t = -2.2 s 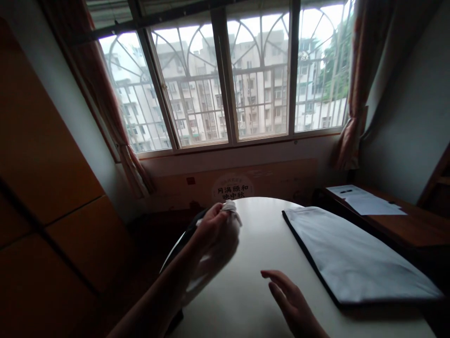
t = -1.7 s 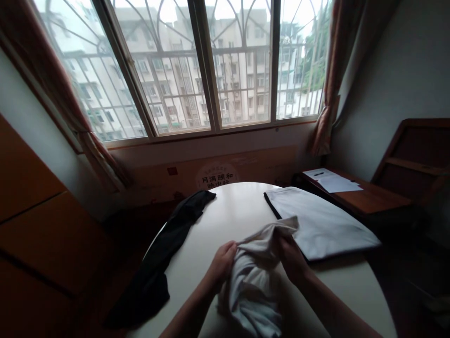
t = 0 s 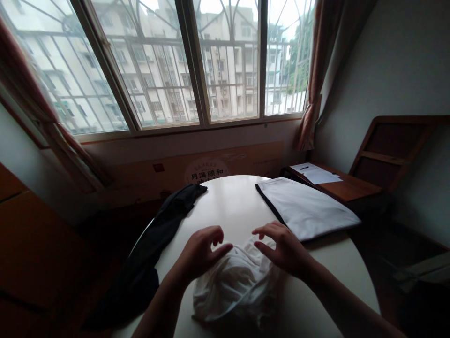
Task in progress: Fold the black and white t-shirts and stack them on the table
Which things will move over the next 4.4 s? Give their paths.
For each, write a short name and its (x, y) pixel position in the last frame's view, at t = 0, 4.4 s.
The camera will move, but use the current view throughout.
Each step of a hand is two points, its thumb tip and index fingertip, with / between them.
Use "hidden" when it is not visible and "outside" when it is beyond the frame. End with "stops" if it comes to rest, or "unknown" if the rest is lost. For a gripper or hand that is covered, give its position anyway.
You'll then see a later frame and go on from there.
white t-shirt: (237, 282) (250, 247)
left hand: (230, 246)/(220, 247) (144, 325)/(162, 303)
right hand: (255, 247)/(251, 239) (367, 289)/(335, 267)

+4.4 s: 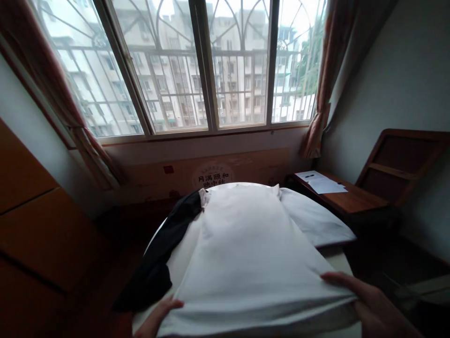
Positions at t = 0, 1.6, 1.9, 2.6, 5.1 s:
white t-shirt: (250, 253) (246, 294) (241, 277) (236, 264) (237, 247)
left hand: (163, 309)/(176, 293) (151, 308)/(158, 297) (198, 216)/(194, 213) (172, 211)/(172, 207) (203, 218)/(204, 213)
right hand: (348, 299)/(324, 277) outside (228, 224)/(227, 219) (232, 222)/(229, 217) unknown

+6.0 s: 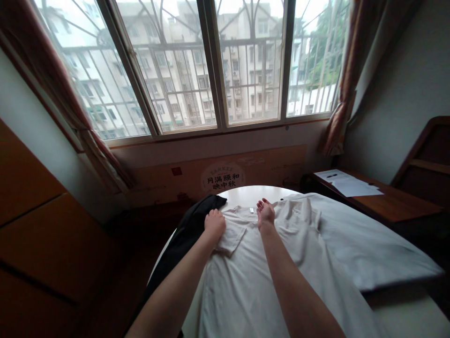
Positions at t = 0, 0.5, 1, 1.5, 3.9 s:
white t-shirt: (257, 268) (260, 270) (256, 276) (252, 274) (278, 323)
left hand: (221, 219)/(223, 217) (211, 290)/(211, 271) (205, 266)/(202, 264) (200, 245)/(201, 246) outside
right hand: (260, 204)/(261, 197) (226, 216)/(222, 211) (219, 217)/(216, 215) (217, 209)/(215, 207) outside

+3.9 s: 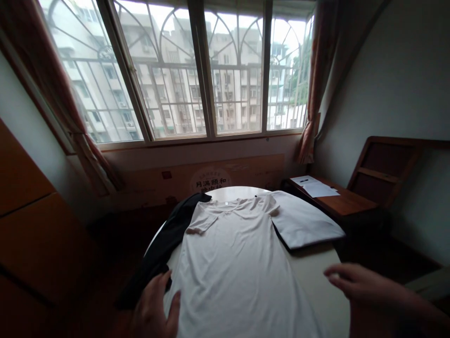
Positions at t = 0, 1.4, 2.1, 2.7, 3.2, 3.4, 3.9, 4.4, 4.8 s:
white t-shirt: (236, 263) (226, 235) stops
left hand: (172, 293)/(170, 275) (267, 204)/(260, 198) (271, 208)/(272, 210) (271, 206)/(272, 204) (267, 201)/(267, 204) (266, 200)/(267, 204) (267, 205)/(269, 201) (278, 213)/(274, 203) (278, 213)/(272, 202)
right hand: (327, 276)/(323, 274) (278, 196)/(281, 201) (273, 191)/(273, 194) (271, 194)/(271, 184) (272, 204)/(267, 193) (271, 203)/(267, 189) (277, 208)/(270, 198) (275, 199)/(277, 200) (275, 195)/(276, 195)

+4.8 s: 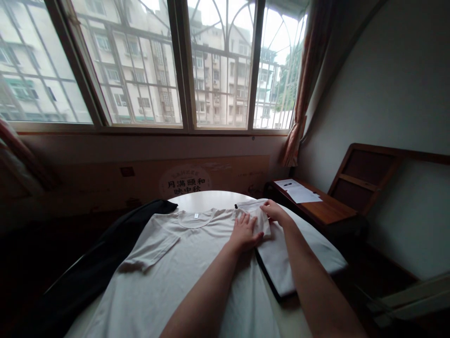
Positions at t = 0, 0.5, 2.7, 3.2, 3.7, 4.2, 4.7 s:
white t-shirt: (190, 270) (189, 270) (189, 271) (202, 270) (200, 272) (197, 281) (201, 277)
left hand: (263, 234)/(256, 217) (264, 234)/(257, 219) (247, 225)/(244, 217) (225, 212)/(231, 210) (224, 211)/(232, 207) (228, 247)/(230, 250) (238, 229)/(239, 222)

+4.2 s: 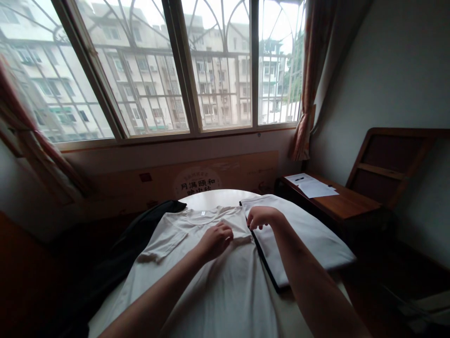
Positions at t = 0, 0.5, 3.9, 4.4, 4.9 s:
white t-shirt: (202, 270) (206, 268) (212, 279) (209, 294) outside
left hand: (230, 240)/(232, 244) (241, 224)/(242, 217) unknown
right hand: (253, 230)/(249, 229) (252, 230)/(249, 230) (213, 197)/(212, 201) (220, 205)/(219, 201) outside

